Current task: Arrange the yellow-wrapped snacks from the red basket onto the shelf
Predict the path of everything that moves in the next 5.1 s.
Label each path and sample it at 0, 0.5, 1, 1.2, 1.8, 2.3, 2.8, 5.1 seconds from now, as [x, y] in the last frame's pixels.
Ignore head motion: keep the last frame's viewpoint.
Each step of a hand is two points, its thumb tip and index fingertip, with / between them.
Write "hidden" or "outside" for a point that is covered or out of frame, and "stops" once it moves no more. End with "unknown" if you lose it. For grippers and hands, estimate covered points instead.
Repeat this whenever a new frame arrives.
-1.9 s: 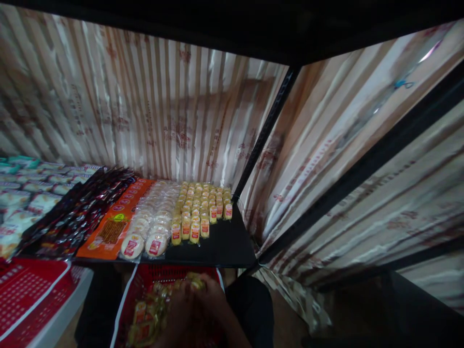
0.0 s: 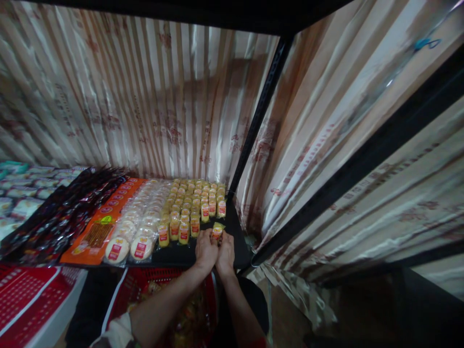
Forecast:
yellow-wrapped snack with red label: [217, 232] [218, 221] [217, 215] stops
left hand: [212, 238]/[214, 233] [215, 229]/[216, 224] [214, 223]/[215, 218] stops
right hand: [218, 240]/[219, 230] [218, 231]/[220, 223] [218, 226]/[218, 219] [218, 226]/[217, 217] [215, 227]/[214, 218] stops

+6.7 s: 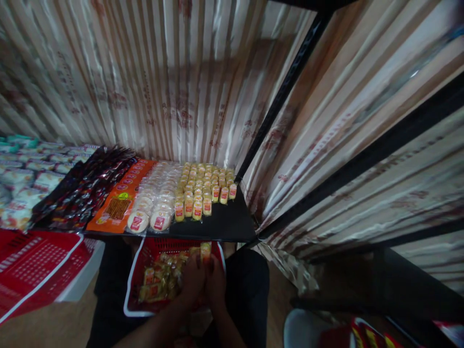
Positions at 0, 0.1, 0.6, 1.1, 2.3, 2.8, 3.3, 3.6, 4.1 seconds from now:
yellow-wrapped snack with red label: [206, 251] [208, 251] [217, 234] [223, 214] [226, 195] stops
left hand: [199, 257]/[203, 257] [200, 255]/[205, 256] [212, 243]/[214, 235] [220, 222]/[219, 214] [226, 213]/[227, 204] unknown
right hand: [208, 264]/[208, 256] [210, 263]/[210, 255] [219, 247]/[220, 237] [224, 224]/[225, 215] [221, 211]/[220, 204] [218, 214]/[215, 207] [219, 219]/[216, 211] [219, 224]/[216, 217] [216, 238]/[211, 231]

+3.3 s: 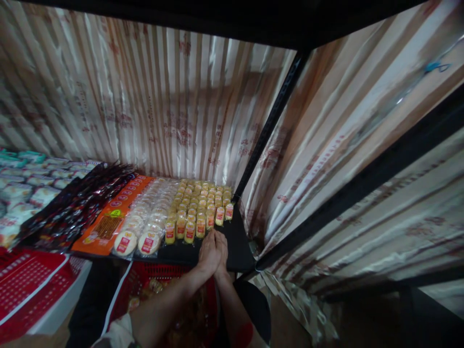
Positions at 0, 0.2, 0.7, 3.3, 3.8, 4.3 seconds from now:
yellow-wrapped snack with red label: hidden hidden hidden hidden [188, 284] [199, 280]
left hand: [219, 241]/[221, 237] [217, 246]/[220, 241] [202, 266]/[208, 262] [175, 287]/[179, 279] [193, 285]/[190, 277] [199, 276]/[199, 266]
right hand: [213, 242]/[210, 233] [212, 248]/[209, 239] [205, 266]/[202, 257] [177, 294]/[176, 287] [189, 292]/[192, 285] [198, 285]/[202, 274]

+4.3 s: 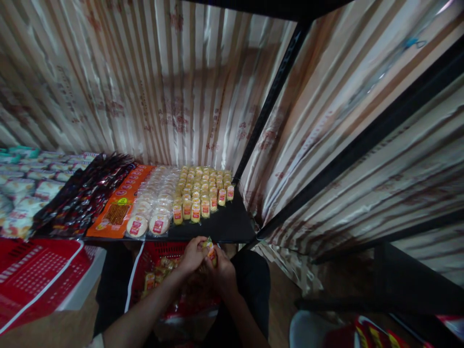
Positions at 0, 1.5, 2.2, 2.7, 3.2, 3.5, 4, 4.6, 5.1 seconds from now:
yellow-wrapped snack with red label: [209, 251] [217, 209] [215, 206] stops
left hand: [209, 248]/[208, 241] [216, 223]/[218, 214] [211, 227]/[219, 214] [210, 225]/[218, 212] [213, 224]/[220, 211] [214, 224]/[220, 211] [216, 223]/[220, 211] [216, 223]/[220, 209] [212, 225]/[218, 212]
right hand: [209, 256]/[211, 247] [220, 214]/[221, 209] [220, 212]/[218, 205] [218, 210]/[217, 209] [224, 206]/[221, 202] [222, 199]/[218, 195] [219, 197]/[217, 192] [220, 199]/[221, 191] [223, 202]/[222, 195]

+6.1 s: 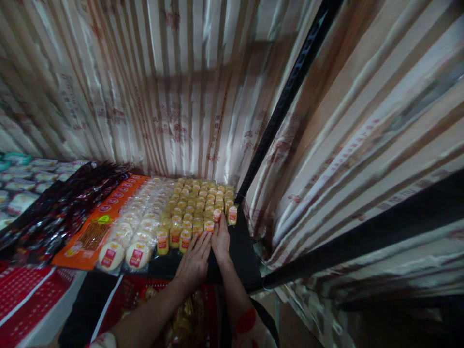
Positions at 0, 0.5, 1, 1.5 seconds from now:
left hand: [203, 259]/[214, 241] [206, 259]/[214, 244] [209, 265]/[215, 253] [194, 309]/[201, 290]
right hand: [218, 224]/[220, 212] [221, 228]/[222, 216] [215, 257]/[212, 246] [196, 301]/[190, 283]

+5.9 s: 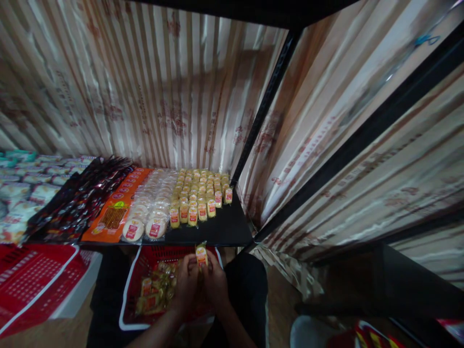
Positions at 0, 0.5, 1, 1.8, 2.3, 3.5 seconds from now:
yellow-wrapped snack with red label: [202, 256] [215, 237] [224, 224] [226, 210] [224, 205] [220, 204]
left hand: [197, 263]/[199, 259] [211, 248]/[212, 239] [218, 232]/[221, 224] [222, 221]/[224, 215] [218, 221]/[220, 214] [215, 224]/[218, 216]
right hand: [206, 263]/[204, 251] [217, 246]/[217, 233] [223, 232]/[226, 221] [225, 215]/[228, 208] [222, 210]/[226, 203] [221, 210]/[223, 206]

